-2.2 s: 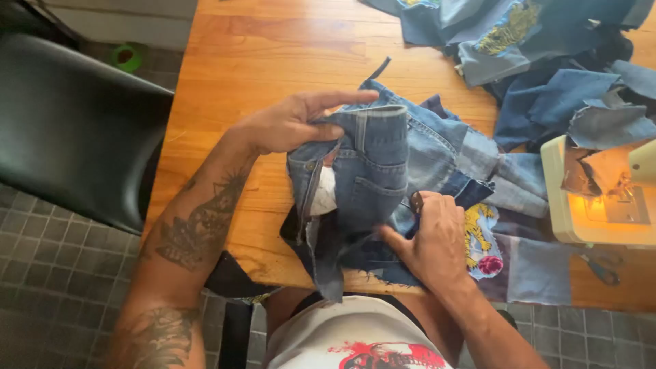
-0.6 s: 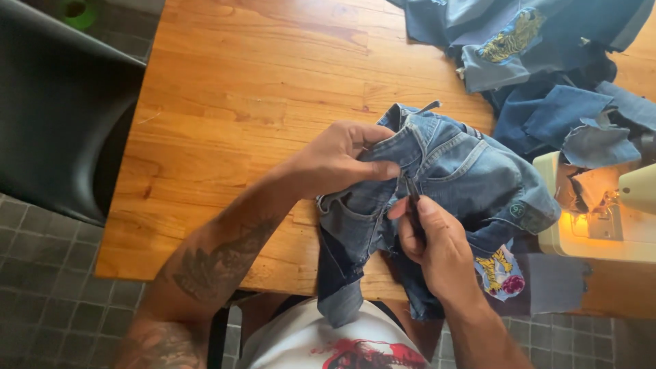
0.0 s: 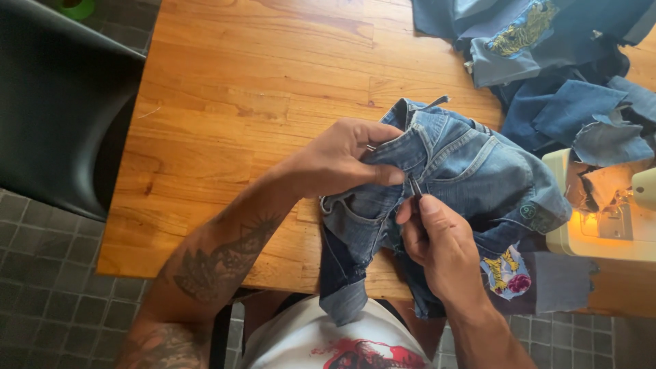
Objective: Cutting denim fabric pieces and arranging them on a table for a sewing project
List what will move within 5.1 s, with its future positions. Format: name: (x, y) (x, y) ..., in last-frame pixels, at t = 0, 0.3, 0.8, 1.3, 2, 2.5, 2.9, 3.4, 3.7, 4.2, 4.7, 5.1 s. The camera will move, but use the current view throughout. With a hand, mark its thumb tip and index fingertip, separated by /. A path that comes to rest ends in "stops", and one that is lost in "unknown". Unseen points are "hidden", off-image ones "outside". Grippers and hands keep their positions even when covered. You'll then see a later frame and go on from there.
blue denim jeans top: (436, 195) (436, 195) (434, 194) (435, 191) (435, 190) (433, 191) (432, 193) (432, 192) (432, 193) (446, 184) (351, 177) (408, 196)
small dark thread snips: (417, 197) (415, 194) (410, 193) (415, 195) (408, 193) (407, 193) (405, 192) (403, 195) (403, 196) (398, 210) (502, 240) (531, 235)
left hand: (405, 181)/(413, 166) (404, 190)/(418, 151) (399, 187)/(414, 152) (398, 182)/(413, 147) (396, 182)/(412, 148) (397, 186)/(413, 151) (398, 187)/(414, 153) (399, 192)/(415, 161) (399, 192)/(414, 164) (385, 155)/(405, 134) (235, 68)/(255, 68) (351, 145)/(355, 117)
right hand: (427, 199)/(399, 222) (429, 198)/(398, 219) (421, 197)/(394, 220) (427, 198)/(399, 223) (420, 195)/(395, 219) (419, 196)/(393, 220) (418, 195)/(392, 219) (414, 195)/(390, 223) (412, 197)/(392, 226) (395, 225)/(400, 206) (494, 245)/(507, 236) (533, 249)/(537, 233)

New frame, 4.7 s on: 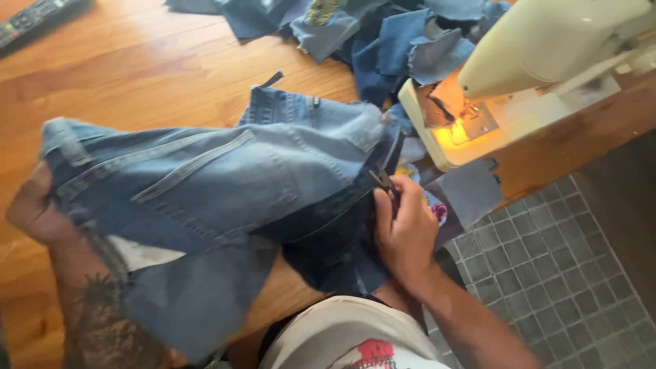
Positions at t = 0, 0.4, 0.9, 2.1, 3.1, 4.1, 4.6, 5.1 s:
blue denim jeans top: (241, 200) (278, 196) (265, 195) (287, 200) (249, 214) (219, 209) stops
small dark thread snips: (386, 187) (411, 168) (536, 160) (535, 163) hidden hidden hidden hidden
blue-handled scissors: hidden hidden (492, 164) (512, 193) hidden (245, 276) (244, 266) (243, 259)
left hand: (42, 170)/(71, 156) (183, 185)/(182, 154) (167, 190)/(120, 175) (213, 205)/(218, 190) (180, 223)/(203, 183) (169, 232)/(193, 187) (164, 229)/(187, 183) (164, 226)/(186, 183)
right hand: (381, 195)/(394, 179) (421, 178)/(416, 162) (523, 148)/(536, 148) (500, 207)/(516, 193) (510, 235)/(481, 222) (258, 324)/(242, 292) (250, 314)/(237, 280) (248, 306)/(233, 273)

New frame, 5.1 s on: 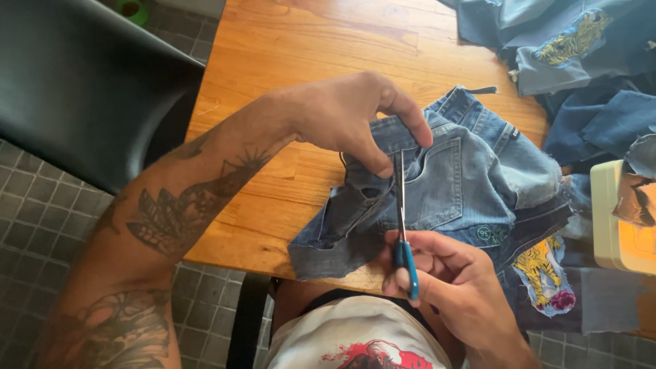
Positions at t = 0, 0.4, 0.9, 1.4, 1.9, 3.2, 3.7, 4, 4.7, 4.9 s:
blue-handled scissors: (402, 234) (411, 232) (410, 229) (420, 235) (444, 220) (400, 202) (396, 196) (396, 201) (402, 207) (400, 208)
left hand: (386, 173)/(424, 148) (388, 177)/(429, 151) (392, 185)/(438, 160) (385, 170)/(435, 158) (413, 169)/(469, 105) (378, 172)/(413, 139) (375, 167)/(412, 142) (367, 175)/(405, 146) (385, 194)/(397, 172) (384, 198)/(394, 180)
right hand: (396, 276)/(387, 240) (405, 277)/(394, 238) (405, 271)/(394, 236) (424, 289)/(404, 245) (448, 270)/(424, 234) (406, 242)/(406, 200) (393, 235)/(395, 199) (403, 247)/(388, 211) (403, 253)/(390, 217) (401, 253)/(388, 218)

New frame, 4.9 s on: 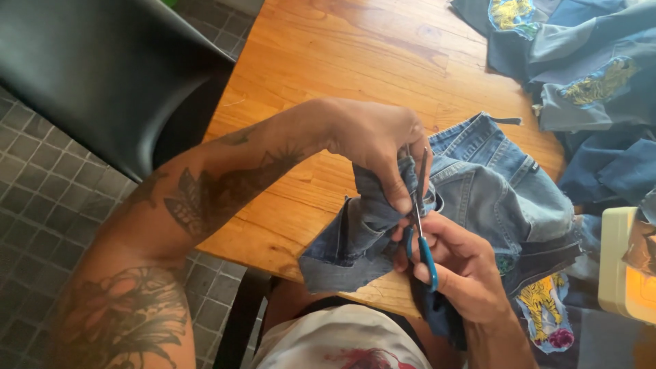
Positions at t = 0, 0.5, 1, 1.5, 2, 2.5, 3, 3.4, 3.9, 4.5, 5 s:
blue-handled scissors: (420, 225) (421, 225) (419, 228) (417, 231) (413, 228) (411, 227) (408, 224) (412, 210) (409, 188) (406, 184) (405, 179)
left hand: (407, 213)/(416, 196) (405, 190)/(441, 154) (412, 207)/(437, 184) (408, 205)/(429, 189) (405, 208)/(410, 190) (402, 206)/(413, 189) (400, 204)/(409, 189) (406, 203)/(413, 186) (410, 191)/(418, 167) (403, 195)/(416, 180) (403, 198)/(417, 183)
right hand: (417, 270)/(405, 233) (416, 273)/(410, 234) (411, 275)/(408, 233) (411, 281)/(409, 236) (408, 277)/(411, 229) (406, 278)/(408, 231) (407, 272)/(405, 228) (409, 259)/(408, 219) (402, 230)/(401, 196) (398, 229)/(400, 199) (399, 224)/(400, 196)

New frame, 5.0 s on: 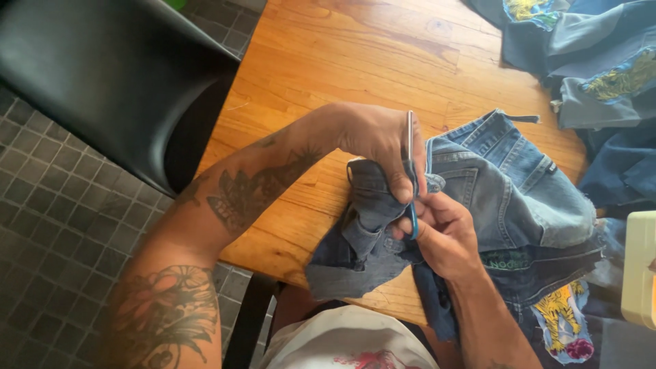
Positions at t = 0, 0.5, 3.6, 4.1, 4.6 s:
blue denim jeans top: (469, 207) (439, 220) (422, 145) (413, 130) (402, 117)
blue-handled scissors: (412, 179) (515, 153) hidden hidden hidden
left hand: (408, 201)/(423, 185) (373, 184)/(394, 168) (274, 33)/(264, 33) (305, 134)/(304, 103) (279, 136)/(249, 117)
right hand: (405, 226)/(406, 198) (494, 184)/(497, 163) unknown

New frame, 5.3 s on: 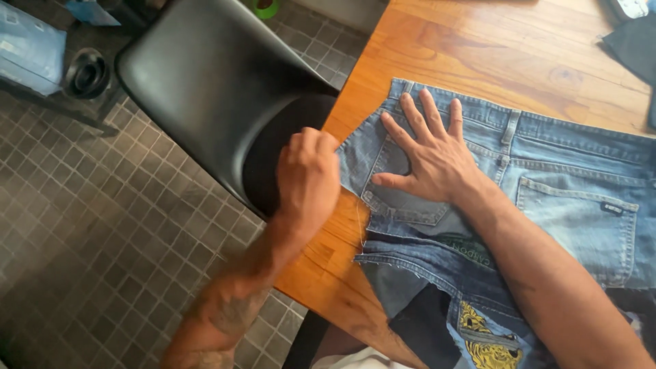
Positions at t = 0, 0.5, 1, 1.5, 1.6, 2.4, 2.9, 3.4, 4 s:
blue denim jeans top: (512, 195) (521, 203) (521, 203) (521, 203) (521, 203) (551, 220) (541, 236) (542, 227) (530, 212)
denim patchwork panel with tiger patches: (497, 338) (497, 338) (497, 338) (497, 338) (497, 338) (497, 338) (483, 365) outside outside
left hand: (338, 159)/(342, 154) (374, 217)/(326, 164) (387, 219)/(363, 161) (395, 195)/(365, 133) (412, 179)/(385, 119) (524, 296)/(541, 259) (454, 263)/(456, 262) (585, 313)/(582, 313) (580, 311)/(578, 316)
right hand: (374, 185)/(383, 119) (373, 188)/(394, 108) (372, 178)/(373, 120) (396, 155)/(413, 90) (399, 152)/(418, 86) outside outside outside/(615, 352) outside/(600, 342)

